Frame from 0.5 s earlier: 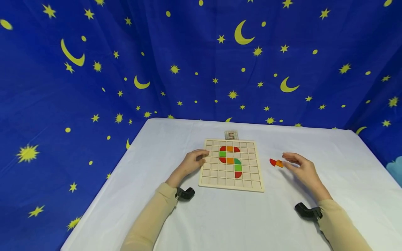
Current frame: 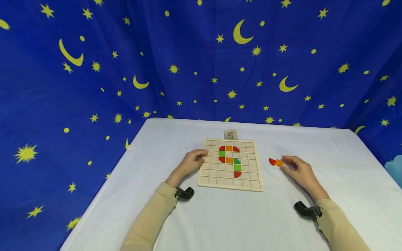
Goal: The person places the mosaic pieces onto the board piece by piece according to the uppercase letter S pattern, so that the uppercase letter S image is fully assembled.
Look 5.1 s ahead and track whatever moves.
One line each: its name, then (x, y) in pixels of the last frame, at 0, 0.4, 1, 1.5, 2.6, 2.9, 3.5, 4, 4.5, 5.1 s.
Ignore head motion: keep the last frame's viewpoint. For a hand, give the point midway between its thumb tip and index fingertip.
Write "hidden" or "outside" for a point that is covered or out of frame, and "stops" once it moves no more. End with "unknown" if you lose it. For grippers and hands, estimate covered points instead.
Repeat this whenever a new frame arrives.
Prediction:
orange square mosaic tile: (279, 163) (279, 163) (279, 163) (279, 156) (235, 158) (231, 163) (230, 171) (230, 173) stops
right hand: (281, 162) (280, 162) (280, 162) (281, 156) (236, 158) (232, 163) (230, 171) stops

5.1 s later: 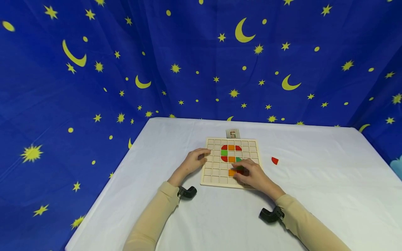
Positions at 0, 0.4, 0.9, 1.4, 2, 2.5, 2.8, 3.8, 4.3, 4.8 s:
red quarter-circle mosaic tile: (274, 160) (274, 160) (274, 160) (274, 160) (275, 160) (275, 158) (272, 154) (228, 164) (224, 169) (223, 172)
right hand: (232, 170) (248, 159) (269, 155) (273, 159) (274, 160) (275, 158) (271, 155) (227, 164) (223, 169) (222, 171)

